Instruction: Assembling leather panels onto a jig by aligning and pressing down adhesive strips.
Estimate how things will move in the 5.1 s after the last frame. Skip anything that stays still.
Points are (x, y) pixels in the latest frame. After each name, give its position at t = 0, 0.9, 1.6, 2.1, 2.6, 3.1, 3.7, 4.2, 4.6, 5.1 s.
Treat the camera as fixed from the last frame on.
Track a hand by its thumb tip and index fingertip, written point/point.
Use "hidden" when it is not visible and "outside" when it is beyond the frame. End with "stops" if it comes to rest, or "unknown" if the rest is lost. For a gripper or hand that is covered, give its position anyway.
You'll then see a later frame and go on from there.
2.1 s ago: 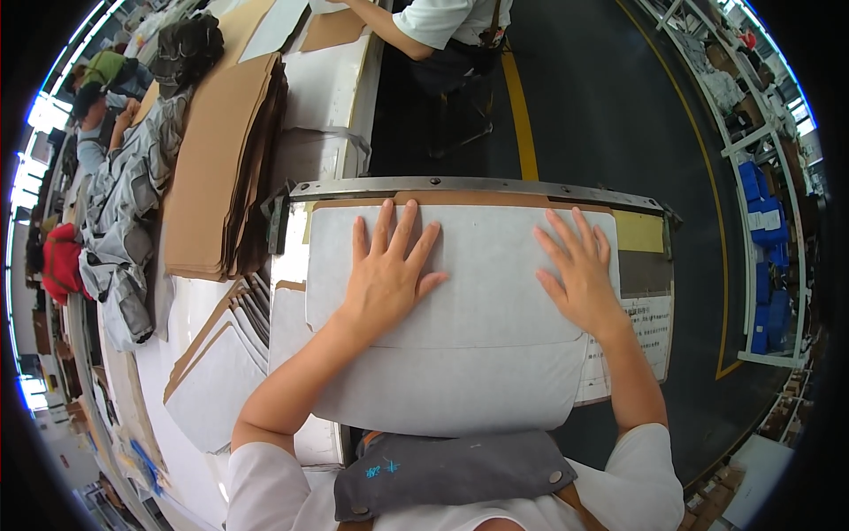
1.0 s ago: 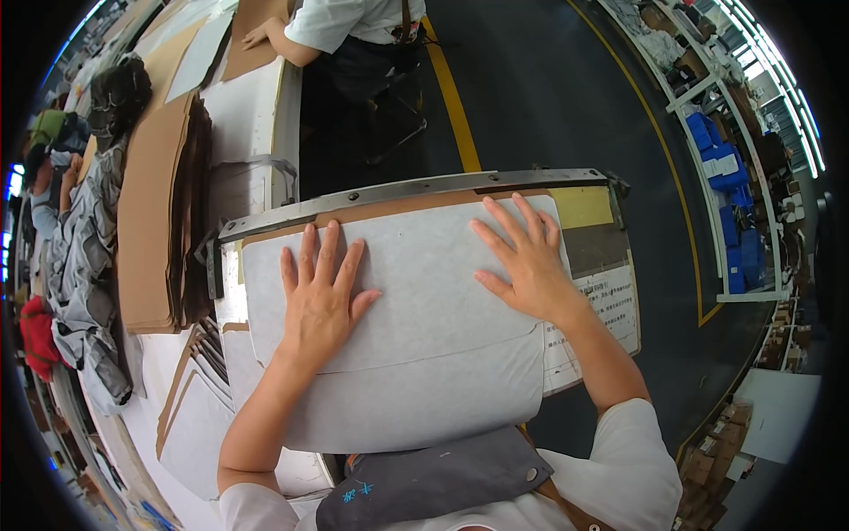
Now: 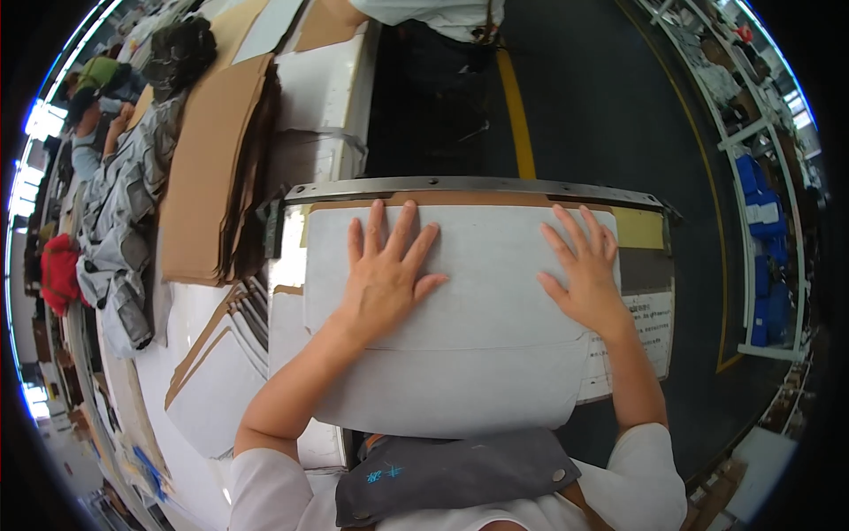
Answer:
white-backed brown leather panel: (464, 277) (463, 279) (460, 273) (455, 266) (463, 261) (241, 389) (236, 392) (245, 389) (242, 391) (221, 392)
left hand: (441, 278)/(432, 229) (433, 275)/(427, 227) (387, 281)/(376, 231) (299, 323)/(271, 278) (359, 227)/(327, 201) (165, 402)/(165, 392) (188, 421)/(188, 421) (217, 383)/(201, 365) (211, 381)/(201, 372) (209, 359)/(196, 343)

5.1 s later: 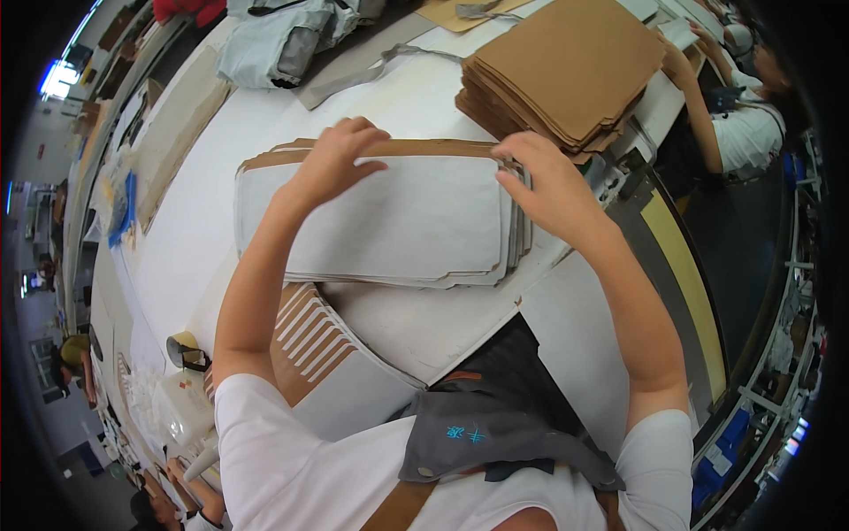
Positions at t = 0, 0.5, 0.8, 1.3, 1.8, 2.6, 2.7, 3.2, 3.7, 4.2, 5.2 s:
white-backed brown leather panel: (378, 214) (364, 197) stops
white-backed brown leather panel: (577, 332) (617, 341) (653, 326) (653, 325) (639, 327) (656, 334) (657, 333) (658, 333) (653, 326) (655, 327) (661, 331)
left hand: (381, 167)/(386, 139) (599, 363)/(631, 332) (640, 321)/(664, 292) (647, 310)/(668, 279) unknown
right hand: (507, 179)/(506, 157) (639, 374)/(660, 349) (665, 360)/(684, 339) (674, 363)/(693, 345) (671, 367)/(691, 348) (667, 367)/(693, 348) (667, 367)/(693, 348) (668, 365)/(694, 346) (672, 366)/(697, 347) (673, 368)/(700, 350) (682, 363)/(709, 350)

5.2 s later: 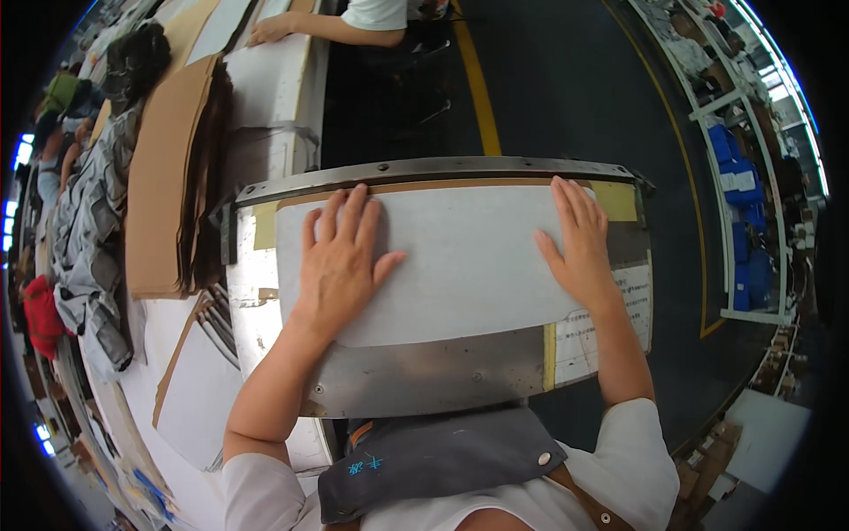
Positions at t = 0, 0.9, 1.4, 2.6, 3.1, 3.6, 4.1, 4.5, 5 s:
white-backed brown leather panel: (444, 262) (331, 363) (193, 428) (190, 404) stops
fanned stack of leather panels: hidden (271, 515) (271, 515) (302, 520) outside (396, 360) (427, 345) (428, 345) (435, 376)
white-backed brown leather panel: hidden (329, 491) (329, 491) (340, 506) (326, 528) (418, 372) (431, 372) (431, 373) (458, 422)
left hand: (396, 251)/(371, 202) (246, 371)/(219, 349) (159, 422)/(143, 414) outside outside (236, 337)/(202, 276) (365, 350)/(358, 315) (365, 357)/(358, 323) (339, 431)/(327, 424)
right hand: (540, 234)/(556, 186) (439, 291)/(411, 236) (179, 312)/(171, 309) (281, 474)/(272, 459) (321, 500)/(302, 497) (574, 308)/(568, 276) (508, 334)/(516, 294) (508, 340)/(511, 303) (630, 385)/(640, 383)

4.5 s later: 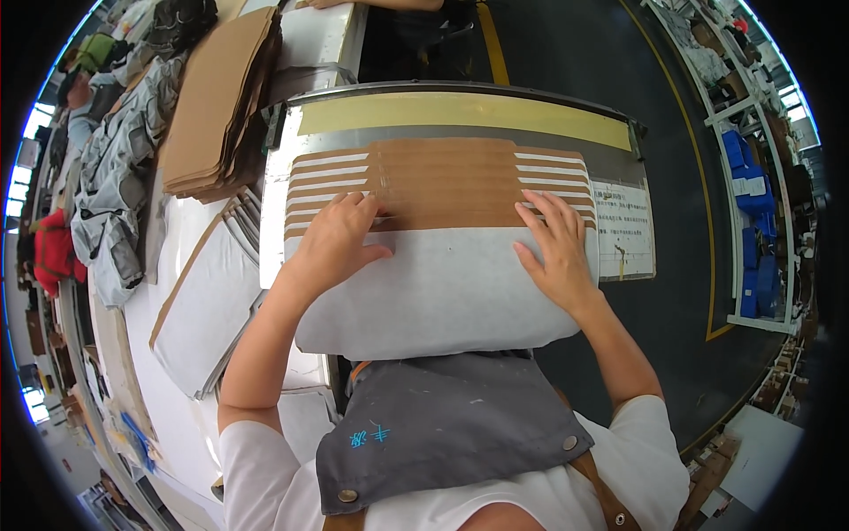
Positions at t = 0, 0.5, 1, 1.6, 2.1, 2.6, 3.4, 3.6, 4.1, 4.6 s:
fanned stack of leather panels: (442, 242) (452, 183) (452, 183) (438, 273) (457, 286) (449, 286) stops
white-backed brown leather panel: (442, 287) (469, 296) (453, 185) (433, 169) (452, 161) (444, 162) (444, 187) stops
left hand: (380, 253)/(378, 214) (355, 240)/(347, 219) (391, 109)/(385, 104) (375, 108)/(368, 100) (370, 105)/(362, 97) (384, 99)/(376, 89) unknown
right hand: (517, 247)/(520, 207) (635, 242)/(643, 236) (577, 146)/(577, 150) (567, 274)/(576, 224) (597, 267)/(587, 291) (525, 163)/(524, 140) (524, 164)/(516, 131) (525, 168)/(521, 133) stops

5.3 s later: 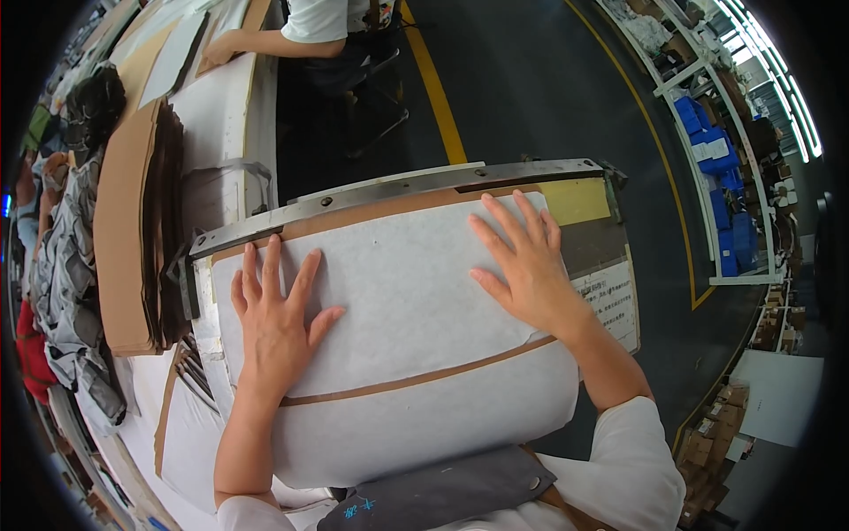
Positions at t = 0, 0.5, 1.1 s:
left hand: (335, 308)/(314, 258) (330, 305)/(311, 253) (349, 293)/(302, 246)
right hand: (474, 274)/(476, 224) (473, 272)/(472, 220) (489, 260)/(484, 213)

